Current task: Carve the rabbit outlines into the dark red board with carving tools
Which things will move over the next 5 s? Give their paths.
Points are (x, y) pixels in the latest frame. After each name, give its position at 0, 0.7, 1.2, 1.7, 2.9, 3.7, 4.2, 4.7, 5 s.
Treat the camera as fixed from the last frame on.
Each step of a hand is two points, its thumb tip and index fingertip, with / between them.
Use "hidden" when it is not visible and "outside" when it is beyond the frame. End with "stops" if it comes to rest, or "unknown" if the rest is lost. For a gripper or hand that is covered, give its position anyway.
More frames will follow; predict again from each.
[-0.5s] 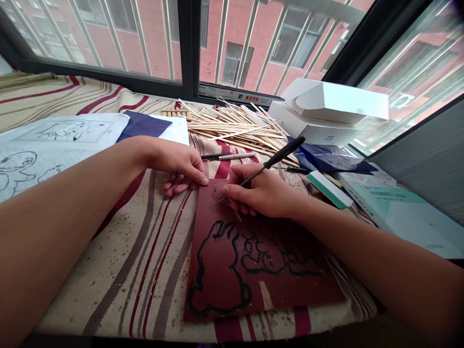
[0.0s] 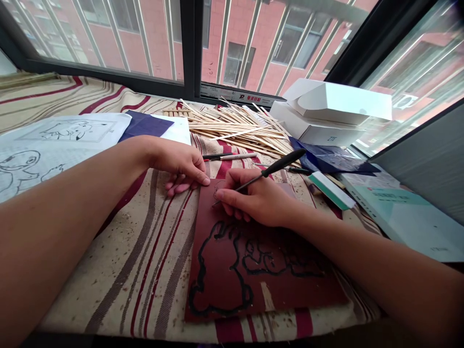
black-handled carving tool: (260, 176) (261, 178) (260, 179) (261, 179) (261, 181) (266, 177) (310, 144) (278, 161) (273, 167)
right hand: (207, 202)/(229, 200) (210, 203)/(229, 202) (207, 205)/(228, 203) (210, 205)/(229, 203) (215, 205)/(229, 210) (221, 201)/(234, 208) (249, 167)/(270, 170) (239, 184)/(255, 185) (237, 196)/(254, 191)

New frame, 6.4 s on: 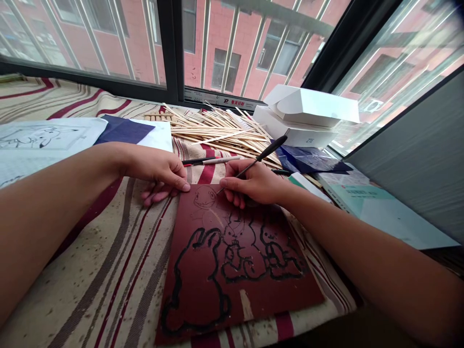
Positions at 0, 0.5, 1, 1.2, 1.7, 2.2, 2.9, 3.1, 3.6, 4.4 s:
black-handled carving tool: (252, 163) (251, 164) (249, 165) (247, 165) (244, 167) (241, 169) (237, 172) (236, 172) (237, 173) (237, 177)
right hand: (217, 184)/(230, 185) (214, 180)/(226, 184) (212, 179)/(224, 184) (210, 178)/(221, 183) (204, 181)/(218, 183) (200, 182)/(214, 186) (194, 187)/(209, 191) (191, 187)/(211, 192) (192, 191)/(211, 196) (197, 197)/(211, 200)

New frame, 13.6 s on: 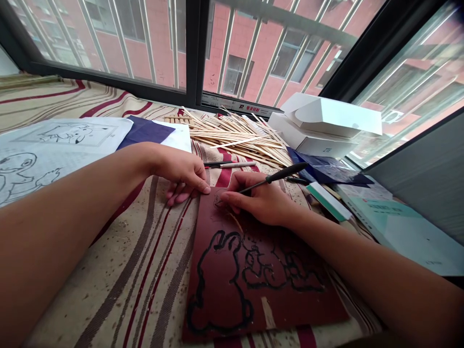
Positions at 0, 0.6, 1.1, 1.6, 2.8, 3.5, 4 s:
black-handled carving tool: (262, 182) (263, 184) (267, 182) (270, 179) stops
right hand: (218, 198)/(232, 202) (221, 199)/(234, 204) (223, 200)/(239, 205) (229, 198)/(245, 206) (229, 193)/(243, 196) (227, 197)/(241, 204) (229, 194)/(243, 203)

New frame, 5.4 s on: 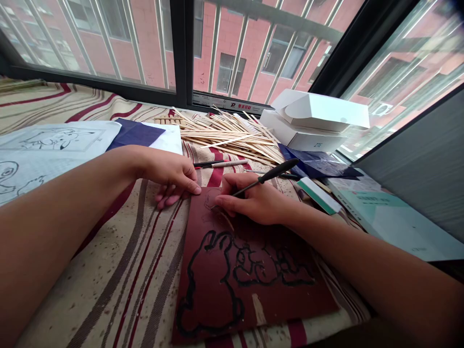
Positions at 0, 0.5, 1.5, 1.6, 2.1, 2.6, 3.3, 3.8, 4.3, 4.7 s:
black-handled carving tool: (255, 183) (259, 179) (262, 172) (262, 172) (262, 173) (262, 173) (256, 179) (257, 178) (261, 176) (261, 176)
right hand: (213, 202)/(227, 206) (218, 201)/(234, 206) (224, 198)/(241, 196) (223, 198)/(239, 197) (223, 197)/(239, 201) (223, 198)/(240, 199) (214, 202)/(231, 202) (215, 204)/(232, 205) (220, 196)/(235, 201) (217, 196)/(233, 198)

